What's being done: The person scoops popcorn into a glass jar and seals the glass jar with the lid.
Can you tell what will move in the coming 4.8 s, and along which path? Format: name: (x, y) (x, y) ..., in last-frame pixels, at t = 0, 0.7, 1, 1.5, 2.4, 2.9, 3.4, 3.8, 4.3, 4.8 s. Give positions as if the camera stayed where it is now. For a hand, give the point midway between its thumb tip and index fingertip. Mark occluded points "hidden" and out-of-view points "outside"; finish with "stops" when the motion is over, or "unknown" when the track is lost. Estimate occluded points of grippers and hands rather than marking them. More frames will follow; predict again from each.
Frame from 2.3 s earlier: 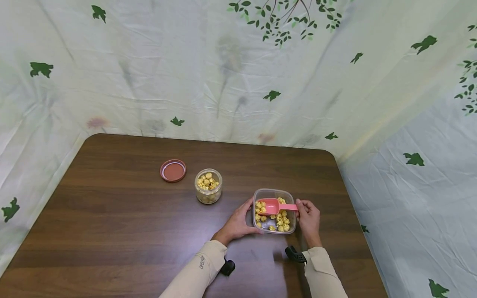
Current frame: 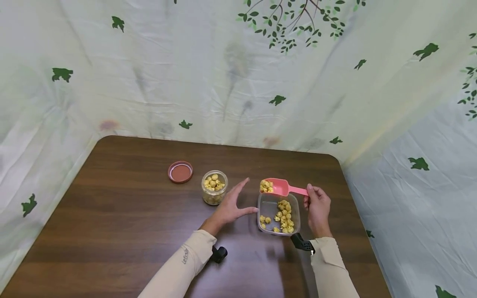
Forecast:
pink plastic scoop: (282, 187) (270, 177) (265, 174) (256, 172) (241, 176) stops
scoopful of yellow popcorn: (267, 186) (254, 176) (249, 174) (240, 173) (226, 176) (223, 178) (219, 180) (216, 182) hidden hidden
left hand: (246, 194) (224, 172) (215, 171) (207, 174) (206, 183) stops
right hand: (300, 186) (288, 176) (283, 174) (274, 170) (259, 171) (255, 171) (252, 168) (252, 168) stops

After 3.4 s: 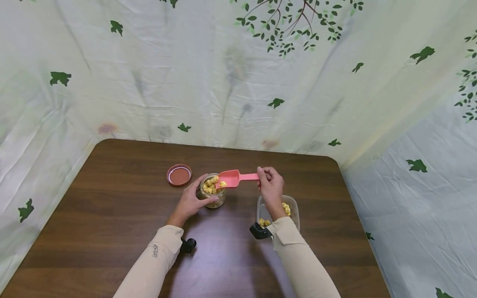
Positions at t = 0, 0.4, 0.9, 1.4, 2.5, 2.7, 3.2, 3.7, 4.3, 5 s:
pink plastic scoop: (234, 178) (234, 178) (235, 178) (237, 178) (268, 185) (274, 191) (282, 204) (282, 211) (281, 211) (278, 211)
right hand: (251, 171) (251, 170) (253, 170) (255, 171) (287, 184) (293, 189) (301, 203) (300, 210) (299, 211) (296, 212)

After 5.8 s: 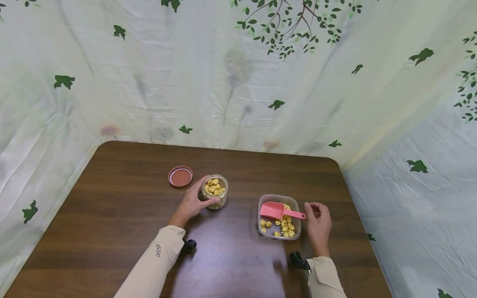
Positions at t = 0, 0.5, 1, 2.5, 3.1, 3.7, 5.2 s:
right hand: (302, 204) (274, 189) (239, 182) (213, 186) stops

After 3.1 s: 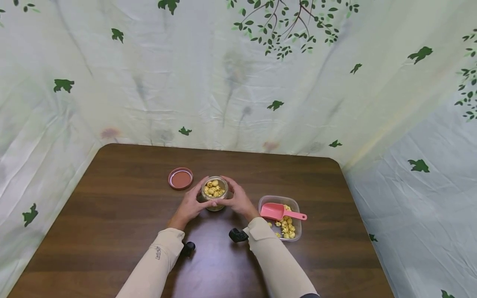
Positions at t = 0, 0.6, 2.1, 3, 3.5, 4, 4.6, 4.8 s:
round reddish jar lid: (180, 178) (180, 178) (180, 178) (181, 180) (182, 182) (183, 185) (179, 186) (178, 189)
left hand: (205, 190) (204, 188) (172, 180) (174, 181) (174, 183) (175, 184) (171, 187) (170, 190)

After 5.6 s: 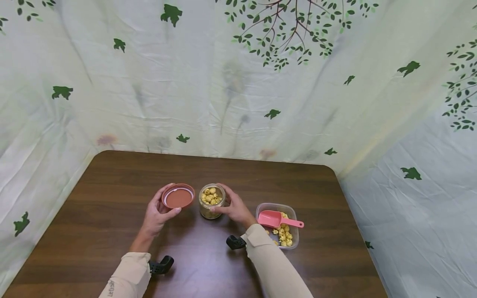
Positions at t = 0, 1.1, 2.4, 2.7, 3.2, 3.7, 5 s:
round reddish jar lid: (178, 196) (188, 191) (206, 187) (208, 188) (211, 191) stops
left hand: (170, 197) (183, 190) (201, 184) (203, 184) (208, 190) (209, 191) (210, 194)

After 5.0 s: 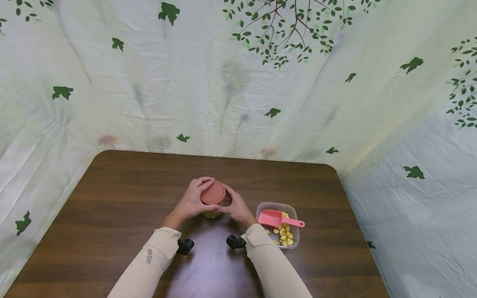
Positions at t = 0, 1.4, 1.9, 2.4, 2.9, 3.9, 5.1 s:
left hand: (210, 194) (199, 195) (200, 200) stops

